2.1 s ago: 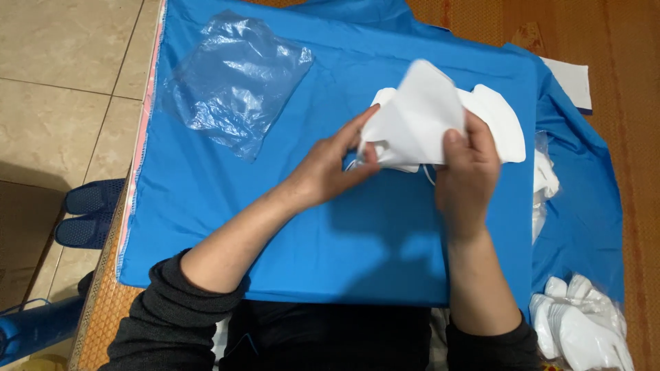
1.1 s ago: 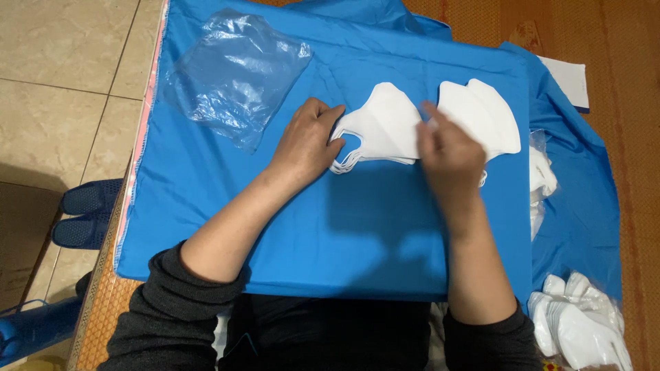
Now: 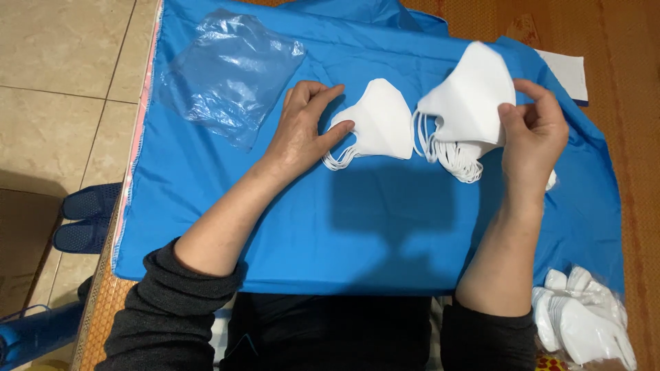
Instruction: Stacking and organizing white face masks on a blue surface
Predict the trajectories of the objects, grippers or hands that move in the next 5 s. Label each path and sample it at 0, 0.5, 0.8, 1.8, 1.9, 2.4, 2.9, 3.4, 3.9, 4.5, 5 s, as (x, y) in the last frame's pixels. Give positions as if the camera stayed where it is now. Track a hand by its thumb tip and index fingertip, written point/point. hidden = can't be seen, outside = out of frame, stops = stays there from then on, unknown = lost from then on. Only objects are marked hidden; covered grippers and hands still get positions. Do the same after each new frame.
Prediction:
white face mask: (473, 98) (463, 113) (461, 113) (476, 94) (441, 104) (394, 110) (382, 120) stops
white face mask: hidden hidden hidden hidden hidden (482, 109) (482, 109) (482, 109) (469, 114) (471, 111) (440, 110)
left hand: (349, 125)/(343, 87) (349, 128)/(343, 91) (351, 129)/(343, 97) (370, 147)/(356, 76) (373, 155)/(357, 73) (340, 127)/(343, 93) (339, 146)/(340, 114) (338, 140)/(338, 104) (342, 136)/(339, 104) (345, 137)/(339, 102) (369, 144)/(351, 69)
right hand: (507, 106)/(514, 85) (491, 129)/(496, 112) (473, 126)/(497, 111) (499, 107)/(512, 103) (469, 113)/(482, 104) (423, 119)/(430, 93) (411, 128)/(404, 114) (463, 112)/(471, 91) (476, 129)/(507, 103) (501, 117)/(501, 113) (469, 113)/(471, 106)

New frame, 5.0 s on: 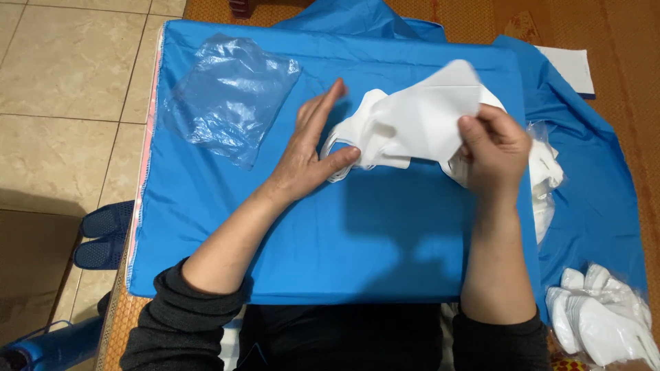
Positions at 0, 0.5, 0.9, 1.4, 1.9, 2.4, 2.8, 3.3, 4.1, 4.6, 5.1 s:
white face mask: (430, 115) (379, 120) (374, 129) (375, 128) (375, 128) (375, 128) (375, 128) (375, 128) hidden hidden hidden
white face mask: hidden (477, 114) (477, 114) (477, 114) (477, 114) (469, 111) (472, 109) (470, 99) (376, 126) stops
left hand: (360, 153)/(339, 81) (333, 132)/(335, 100) (332, 150)/(337, 120) (334, 149)/(329, 118) (341, 142)/(329, 111) (341, 141)/(329, 110) (342, 141)/(329, 109) (349, 137)/(340, 92) (332, 145)/(334, 112) (326, 149)/(331, 119) (333, 142)/(328, 115)
right hand: (462, 116)/(463, 108) (409, 129)/(418, 98) (405, 130)/(403, 110) (413, 121)/(412, 106) (482, 121)/(516, 90) (479, 124)/(503, 89) (483, 123)/(509, 98) (497, 107)/(506, 106) (406, 131)/(406, 106) (402, 132)/(398, 117) (469, 108)/(472, 91)

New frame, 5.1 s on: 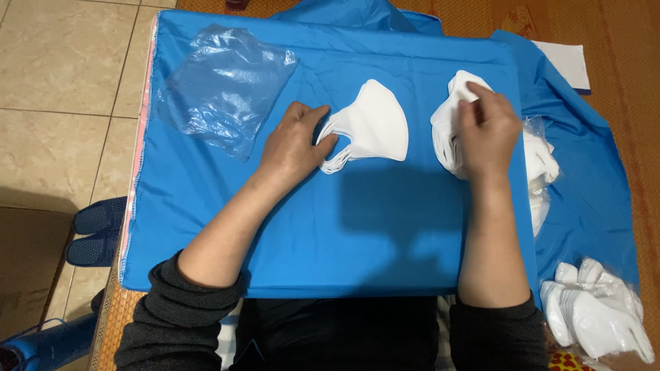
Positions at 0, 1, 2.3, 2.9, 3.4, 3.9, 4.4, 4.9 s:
white face mask: (461, 105) (465, 104) (395, 113) (376, 119) stops
left hand: (330, 136)/(325, 109) (334, 134)/(325, 104) (360, 146)/(351, 87) (333, 131)/(339, 106) (327, 135)/(334, 110) (330, 141)/(331, 115) (335, 132)/(329, 106) (336, 131)/(329, 105)
right hand: (466, 102)/(469, 84) (473, 120)/(501, 85) (431, 116)/(435, 105) (411, 121)/(409, 104) (404, 125)/(400, 112) (404, 124)/(401, 109) (478, 118)/(518, 84) (477, 122)/(496, 99)

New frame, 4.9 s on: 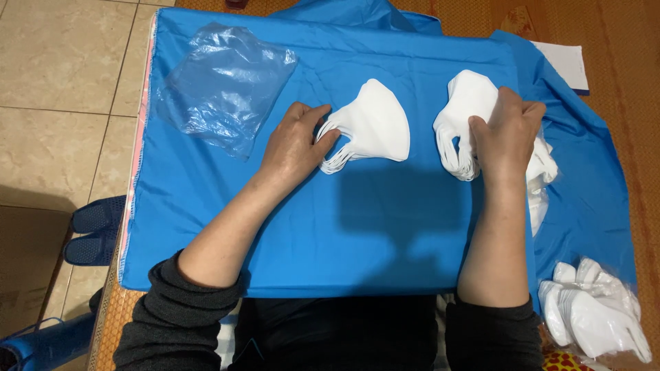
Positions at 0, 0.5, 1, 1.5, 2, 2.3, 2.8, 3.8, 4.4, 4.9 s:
white face mask: (467, 106) (465, 111) (412, 115) (377, 116) (370, 121) (374, 122) (374, 122) (374, 122) hidden hidden
white face mask: hidden hidden hidden (472, 108) (472, 108) (472, 108) (472, 108) (465, 111) (419, 106) (372, 121)
left hand: (335, 132)/(328, 106) (342, 131)/(331, 97) (370, 173)/(357, 87) (332, 131)/(337, 101) (325, 141)/(326, 110) (335, 137)/(324, 106) (337, 131)/(322, 101) (341, 132)/(324, 99) (364, 158)/(348, 79) (331, 140)/(335, 106)
right hand: (477, 124)/(496, 101) (504, 116)/(503, 109) (451, 119)/(463, 112) (409, 118)/(412, 97) (398, 121)/(394, 111) (446, 103)/(446, 89) (472, 120)/(504, 97) (502, 117)/(502, 112) (453, 116)/(468, 103) (403, 126)/(406, 101)

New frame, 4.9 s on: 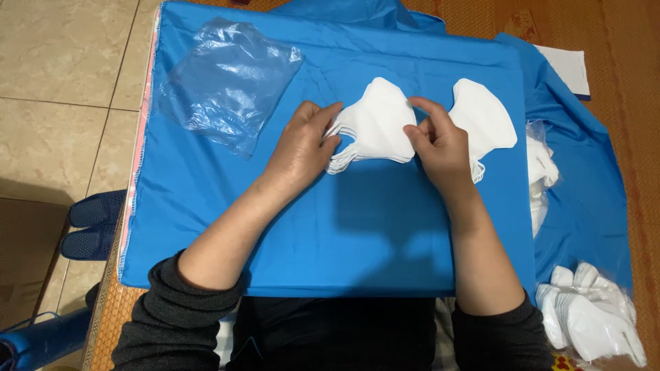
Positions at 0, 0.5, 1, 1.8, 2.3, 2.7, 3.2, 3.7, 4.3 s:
white face mask: (482, 114) (482, 114) (482, 114) (471, 110) (469, 120) (465, 118) (466, 115) (400, 116) (378, 119)
left hand: (335, 138)/(340, 105) (325, 137)/(332, 111) (344, 134)/(334, 103) (345, 134)/(333, 102) (349, 133)/(334, 98) (349, 132)/(335, 97) (350, 132)/(338, 95) (366, 142)/(359, 81) (337, 144)/(336, 109)
right hand: (408, 127)/(412, 102) (408, 128)/(403, 113) (491, 117)/(527, 84) (487, 123)/(505, 93) (502, 107)/(501, 105) (496, 123)/(508, 81) (503, 113)/(505, 100) (431, 120)/(440, 101) (412, 118)/(404, 102)

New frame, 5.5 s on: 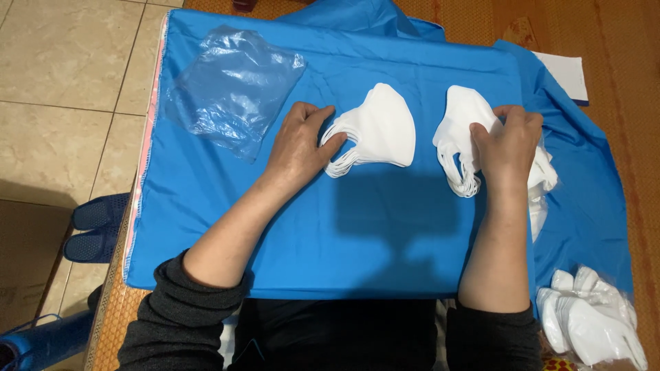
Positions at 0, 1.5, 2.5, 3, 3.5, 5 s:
white face mask: (465, 122) (395, 117) (381, 125) (387, 119) stops
white face mask: hidden (483, 130) (483, 130) (483, 130) (471, 130) (419, 132)
left hand: (342, 137)/(331, 106) (342, 132)/(346, 97) (331, 143)/(335, 118) (344, 138)/(333, 113) (344, 137)/(332, 114) (380, 179)/(370, 104)
right hand: (475, 128)/(498, 112) (422, 126)/(432, 95) (410, 130)/(400, 116) (483, 112)/(494, 91) (475, 131)/(502, 118) (447, 123)/(447, 118)

